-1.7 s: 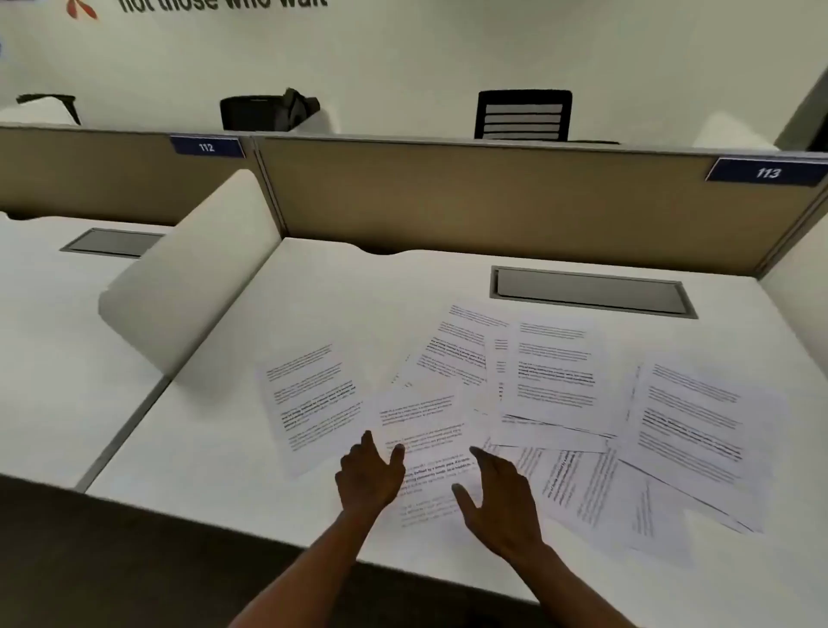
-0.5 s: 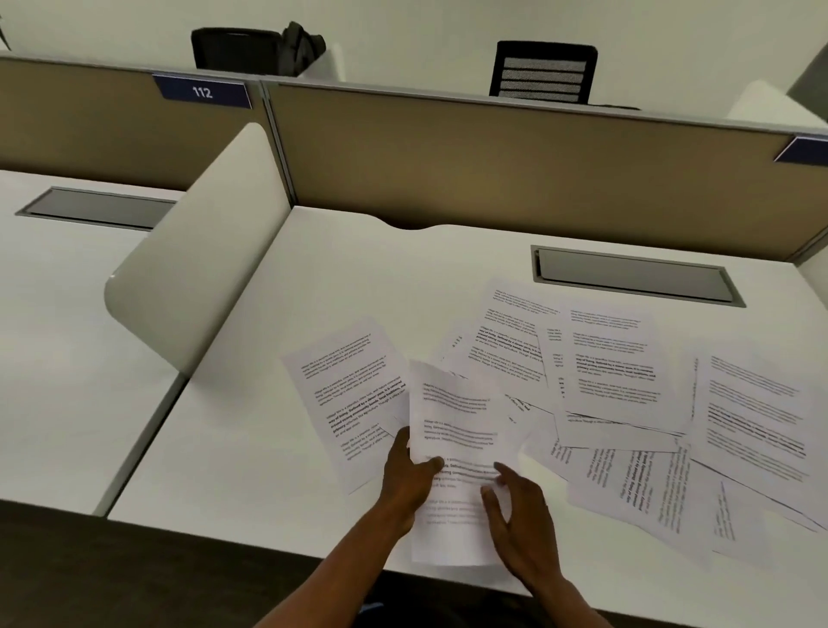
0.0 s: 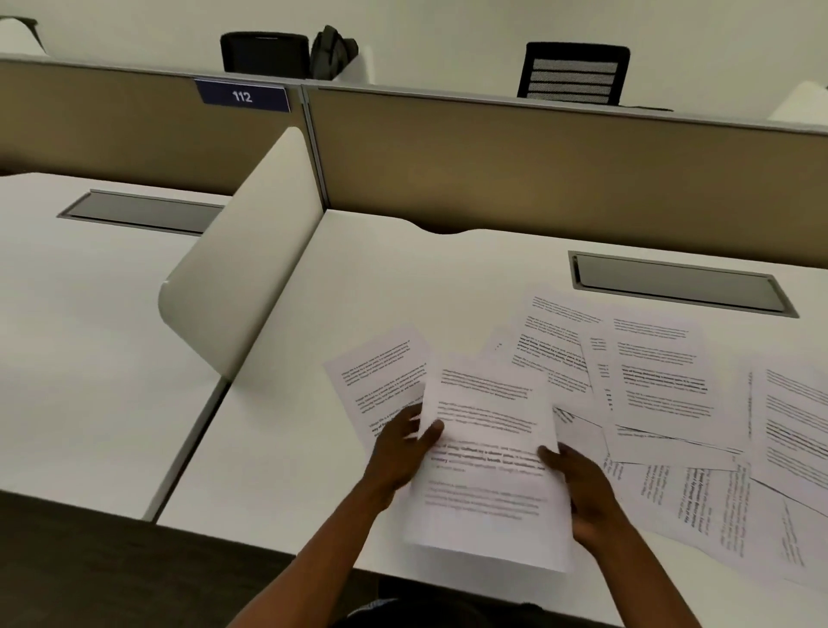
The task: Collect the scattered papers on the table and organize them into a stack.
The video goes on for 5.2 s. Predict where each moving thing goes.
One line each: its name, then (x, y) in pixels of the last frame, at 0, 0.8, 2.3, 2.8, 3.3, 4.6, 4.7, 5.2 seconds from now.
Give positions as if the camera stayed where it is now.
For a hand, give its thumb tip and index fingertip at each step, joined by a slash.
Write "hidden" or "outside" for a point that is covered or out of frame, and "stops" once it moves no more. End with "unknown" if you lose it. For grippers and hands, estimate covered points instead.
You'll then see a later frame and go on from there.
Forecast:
stack of printed papers: (489, 460) (397, 420) (474, 408) (520, 404) (504, 409) (511, 415) stops
printed paper sheet: (380, 383) (345, 397) hidden hidden hidden hidden hidden hidden
printed paper sheet: (662, 375) (662, 375) (662, 375) (662, 375) (660, 378) (499, 399) (500, 401) (502, 408)
printed paper sheet: hidden hidden hidden hidden hidden (674, 369) (675, 369) (646, 370)
left hand: (442, 423)/(432, 405) (340, 473)/(335, 441) (435, 401)/(441, 379) (490, 386)/(484, 376) (472, 404)/(466, 387) (474, 410)/(459, 386) (474, 412)/(454, 380) (472, 416)/(443, 379)
right hand: (534, 455)/(529, 446) (435, 406)/(447, 394) (514, 404)/(503, 394) (565, 404)/(567, 390) (608, 410)/(629, 396) (565, 396)/(576, 382) (604, 397)/(626, 382) (606, 403)/(613, 394)

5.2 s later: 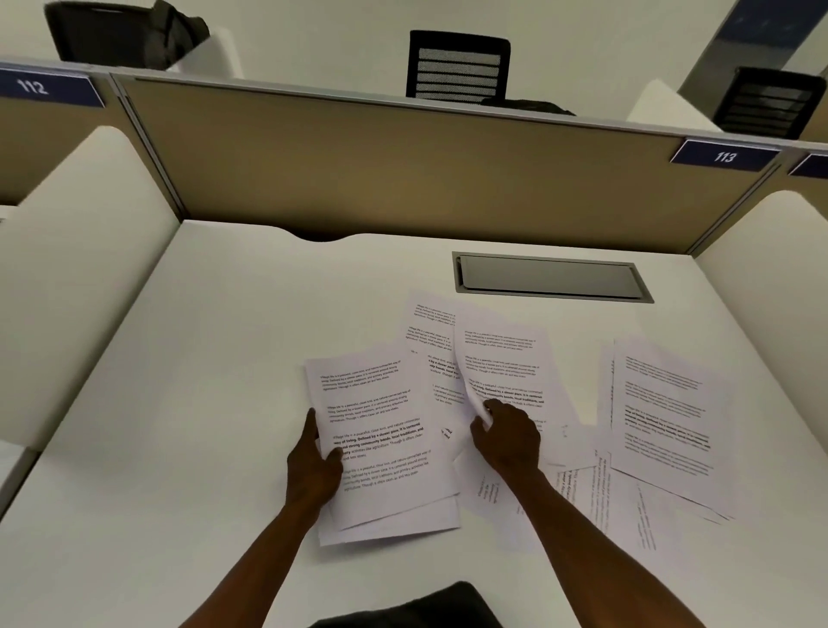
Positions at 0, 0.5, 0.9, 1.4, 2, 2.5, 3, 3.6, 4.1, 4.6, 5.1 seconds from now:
stack of printed papers: (382, 447) (371, 440) (381, 441) (375, 451) (367, 437) (423, 403) (439, 421) (480, 386) (469, 380) (463, 375) (444, 384)
printed paper sheet: (507, 382) (371, 421) (378, 425) (369, 444) hidden hidden hidden hidden hidden hidden hidden
printed paper sheet: hidden (517, 405) (517, 399) (448, 412) (359, 412) (427, 378) (442, 409) hidden hidden hidden hidden
printed paper sheet: (433, 350) (433, 350) (433, 350) (433, 350) (433, 350) (433, 350) (433, 350) (424, 326) (423, 329) hidden hidden
left hand: (340, 451)/(309, 412) (348, 431)/(314, 408) (332, 455)/(311, 410) (324, 461)/(334, 424) (334, 423)/(319, 382) (379, 391)/(377, 339) (403, 414)/(398, 362) (404, 362)/(394, 329) (427, 345)/(397, 312) (441, 341)/(424, 320) (427, 361)/(414, 331)
right hand: (477, 417)/(485, 405) (345, 487)/(361, 457) (469, 447)/(494, 420) (419, 444)/(422, 429) (399, 405)/(419, 390) (458, 397)/(449, 385) (485, 431)/(487, 413) (525, 393)/(538, 377) (503, 390)/(520, 372) (493, 386)/(503, 368) (474, 390)/(483, 373)

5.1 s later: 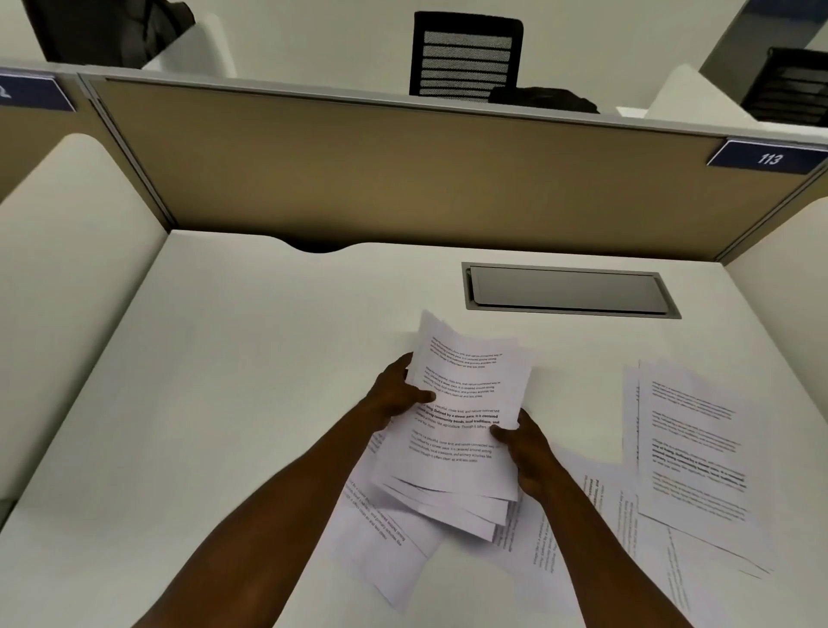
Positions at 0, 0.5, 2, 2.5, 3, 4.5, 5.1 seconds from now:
stack of printed papers: (455, 421) (527, 430) (482, 465) (412, 474) (400, 470) (456, 500) (385, 501)
printed paper sheet: (382, 524) (382, 524) (397, 414) hidden hidden hidden hidden
left hand: (437, 398)/(422, 360) (510, 422)/(514, 374) (370, 440)/(380, 411) (376, 463)/(371, 420) (387, 442)/(385, 392) (401, 461)/(361, 434) (347, 481)/(339, 463)
right hand: (488, 427)/(497, 405) (560, 447)/(539, 435) (521, 471)/(535, 447) (447, 461)/(464, 435) (475, 440)/(477, 424) (491, 516)/(518, 481) (421, 517)/(435, 474)

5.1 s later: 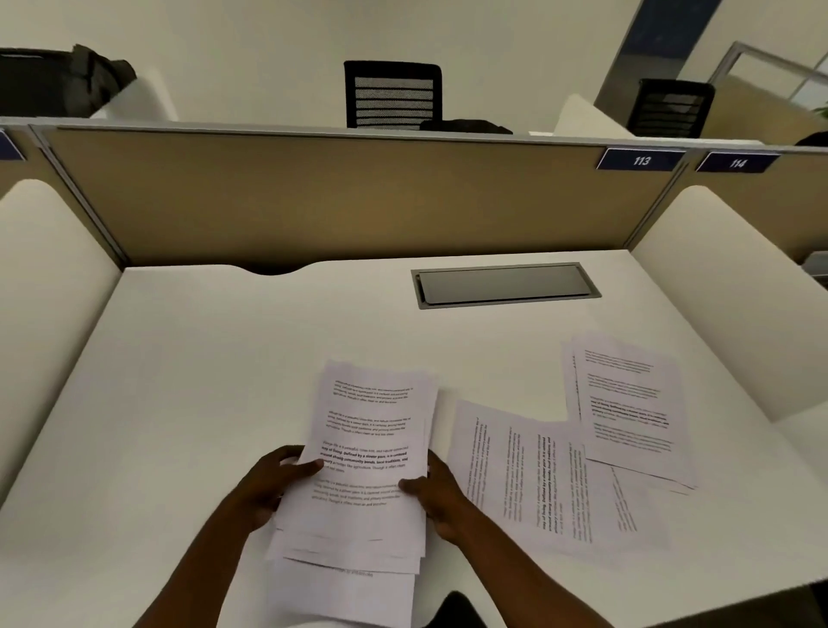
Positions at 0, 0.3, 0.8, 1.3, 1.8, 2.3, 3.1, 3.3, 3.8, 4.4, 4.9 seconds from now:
stack of printed papers: (362, 473) (351, 468) (348, 479) (356, 490) (350, 511) (367, 505) (354, 507) (354, 507) (365, 514) (371, 489) (371, 489)
printed paper sheet: (533, 479) (533, 479) (528, 485) (512, 509) (363, 508) (368, 513) (358, 516) (358, 516) hidden hidden hidden
printed paper sheet: (626, 505) (626, 505) (626, 505) (626, 505) (626, 505) (626, 505) (496, 523) (417, 565) (378, 532) (370, 504) (370, 504)
small pile of printed papers: (629, 408) (629, 408) (629, 408) (629, 408) (629, 408) (629, 408) (629, 408) (629, 408) (629, 408) (629, 408) (618, 421)
left hand: (325, 466)/(316, 456) (316, 470)/(304, 452) (312, 470)/(282, 439) (308, 498)/(280, 446) (324, 472)/(328, 479) (316, 496)/(294, 468) (321, 513)/(310, 481) (334, 512)/(328, 497) (326, 513)/(315, 502) (323, 491)/(289, 469) (510, 464)/(489, 426)
right hand: (398, 489)/(406, 452) (416, 470)/(430, 438) (472, 538)/(471, 477) (484, 497)/(480, 464) (352, 432)/(369, 421) (428, 503)/(437, 454) (458, 501)/(475, 493) (396, 463)/(407, 471) (369, 450)/(369, 458) (577, 448)/(587, 441) (580, 484)/(601, 458)

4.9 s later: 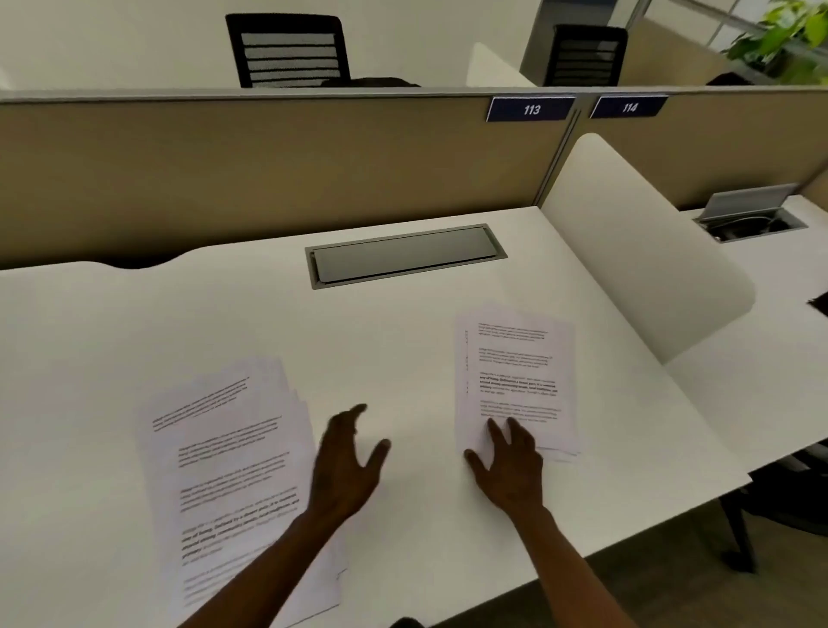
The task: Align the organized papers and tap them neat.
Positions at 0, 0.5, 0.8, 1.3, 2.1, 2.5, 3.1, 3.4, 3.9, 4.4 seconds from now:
small pile of printed papers: (517, 382) (513, 384) (501, 390) (501, 405) (415, 444) (268, 493) (250, 513) hidden hidden hidden
left hand: (386, 445)/(366, 408) (480, 420)/(453, 381) (493, 422)/(455, 385) (484, 401)/(467, 386) (375, 459)/(358, 426) (233, 510)/(201, 488) (208, 506)/(151, 506) (206, 498)/(135, 505) (192, 492)/(157, 499) (200, 475)/(190, 471)
right hand: (469, 452)/(493, 422) (513, 410)/(557, 391) (499, 425)/(542, 400) (503, 447)/(539, 414) (466, 431)/(458, 418) (321, 470)/(319, 442) (276, 496)/(319, 442) (275, 507)/(306, 445) (270, 507)/(304, 446) (272, 497)/(309, 439)

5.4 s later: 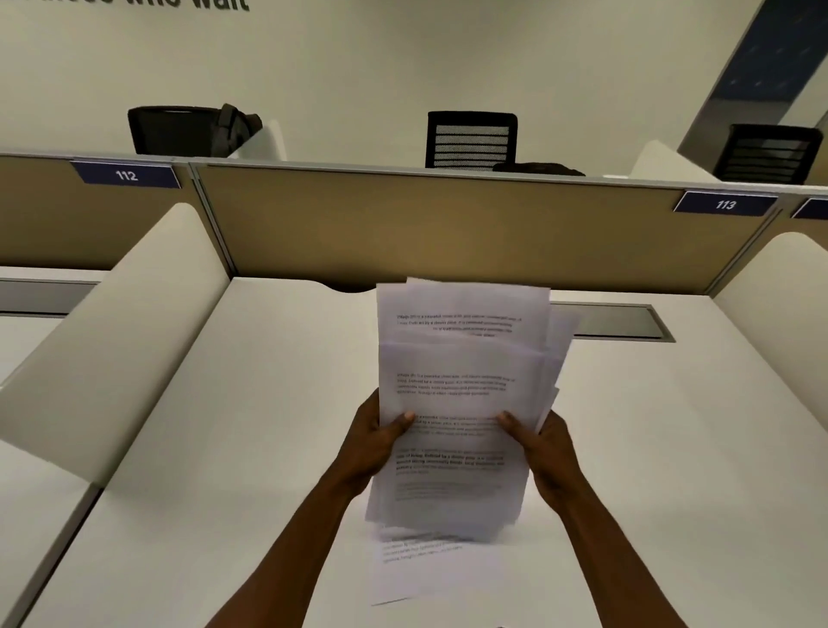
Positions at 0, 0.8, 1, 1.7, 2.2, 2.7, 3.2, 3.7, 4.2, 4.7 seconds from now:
stack of printed papers: (459, 408) (472, 403) (509, 402) (451, 501) (449, 503) (450, 484) (460, 417) (465, 421) (461, 433) (470, 432)
left hand: (413, 412)/(412, 387) (428, 418)/(425, 399) (382, 427)/(384, 432) (397, 458)/(367, 457) (396, 470)/(379, 464) (418, 463)/(407, 436) (420, 416)/(420, 393) (422, 418)/(413, 395) (429, 424)/(388, 367) (427, 419)/(416, 389)
right hand: (498, 415)/(501, 400) (511, 420)/(514, 412) (540, 413)/(547, 399) (485, 485)/(488, 470) (477, 486)/(480, 470) (477, 475)/(480, 459) (500, 416)/(503, 400) (495, 426)/(505, 407) (501, 429)/(538, 384) (506, 427)/(513, 412)

